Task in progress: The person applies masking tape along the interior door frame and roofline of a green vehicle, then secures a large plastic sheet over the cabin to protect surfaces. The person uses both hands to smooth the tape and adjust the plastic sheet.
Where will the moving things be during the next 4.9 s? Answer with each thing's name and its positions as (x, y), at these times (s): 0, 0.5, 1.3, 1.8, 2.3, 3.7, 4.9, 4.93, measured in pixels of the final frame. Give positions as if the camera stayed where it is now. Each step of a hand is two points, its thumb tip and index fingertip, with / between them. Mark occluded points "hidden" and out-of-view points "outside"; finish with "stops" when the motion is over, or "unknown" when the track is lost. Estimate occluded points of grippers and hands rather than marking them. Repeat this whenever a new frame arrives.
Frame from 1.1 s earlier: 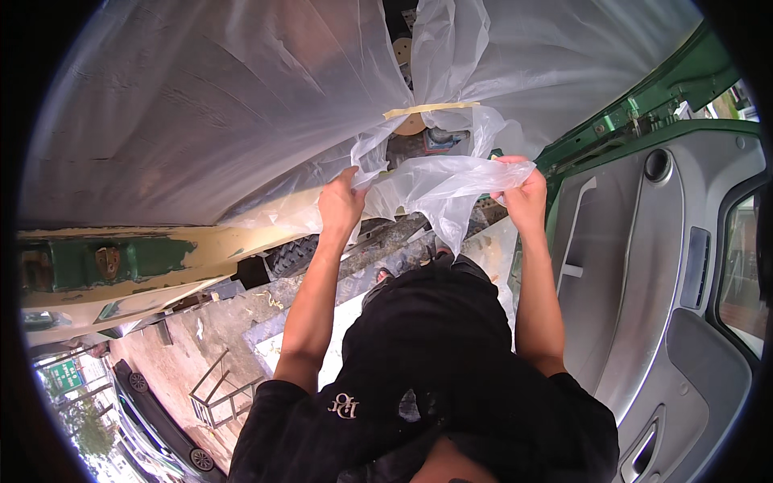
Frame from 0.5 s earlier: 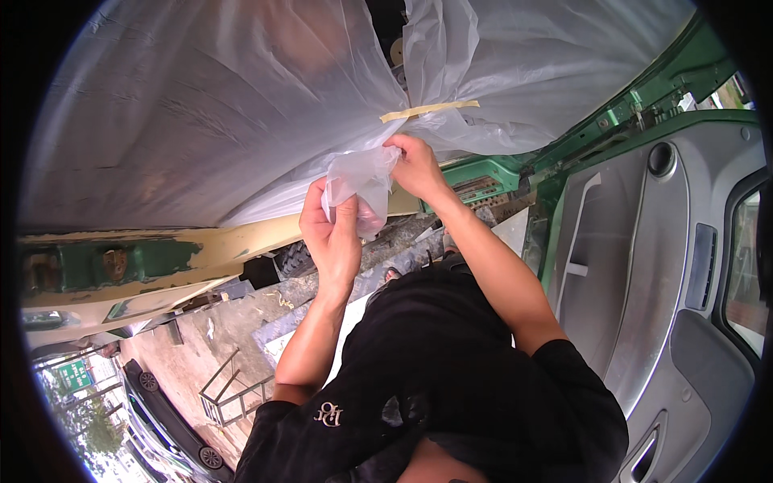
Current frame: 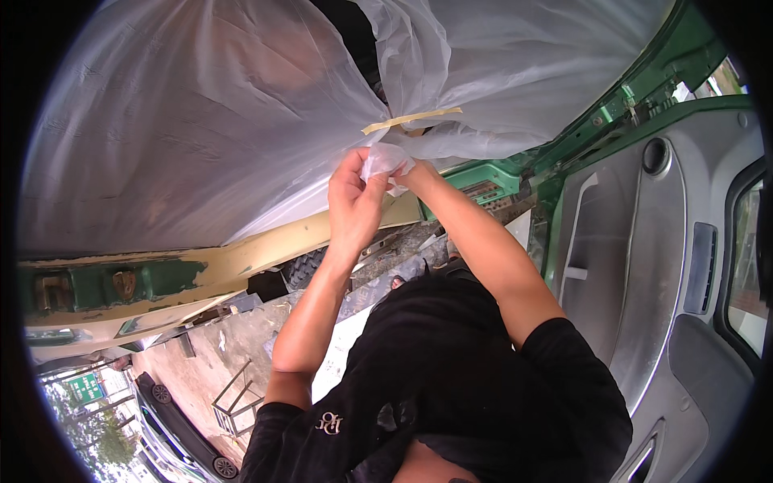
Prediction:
translucent plastic sheet: (326, 115) (329, 107) (305, 99) (316, 101) (333, 105) (363, 148) (338, 130) (336, 130)
roll of yellow masking tape: hidden (407, 152) (404, 125) (433, 133) (441, 216) (417, 197) (407, 198) (406, 194)
left hand: (389, 169)/(390, 156) (358, 150)/(366, 118) (361, 139)/(362, 124) (364, 136)/(362, 128) (366, 146)/(369, 134) (360, 128)/(365, 119) (358, 122)/(347, 116) (357, 122)/(347, 117)
right hand: (370, 174)/(359, 160) (378, 163)/(389, 144) (380, 131)/(386, 127) (409, 148)/(413, 137) (435, 201)/(431, 194) (402, 185)/(405, 185) (409, 213)/(407, 194) (410, 210)/(407, 189)

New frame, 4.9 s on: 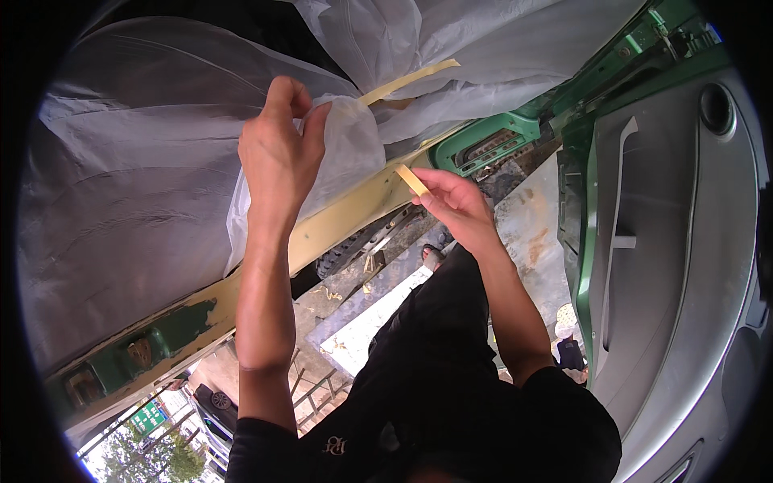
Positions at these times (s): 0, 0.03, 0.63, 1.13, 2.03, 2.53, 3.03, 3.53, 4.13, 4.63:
translucent plastic sheet: (296, 127) (294, 128) (256, 122) (258, 120) (271, 109) (266, 113) (274, 105) (260, 108) (273, 94) (272, 84)
roll of yellow masking tape: (413, 181) (410, 179) (392, 142) (390, 145) (390, 177) (449, 153) (507, 133) (510, 98) (466, 62) (467, 55)
left hand: (320, 109)/(302, 106) (319, 109)/(303, 107) (353, 148)/(349, 138) (351, 152)/(348, 144) (354, 151)/(354, 129) (366, 161)/(358, 131) (364, 162)/(352, 135) (405, 41)/(380, 32) (353, 107)/(362, 88) (399, 74)/(392, 62)
right hand: (419, 200)/(412, 176) (418, 198)/(409, 171) (406, 174)/(405, 159) (401, 169)/(396, 153) (389, 170)/(402, 167) (387, 166)/(390, 147) (471, 143)/(476, 137) (448, 111)/(464, 103) (390, 80)/(420, 76) (420, 77)/(429, 68)

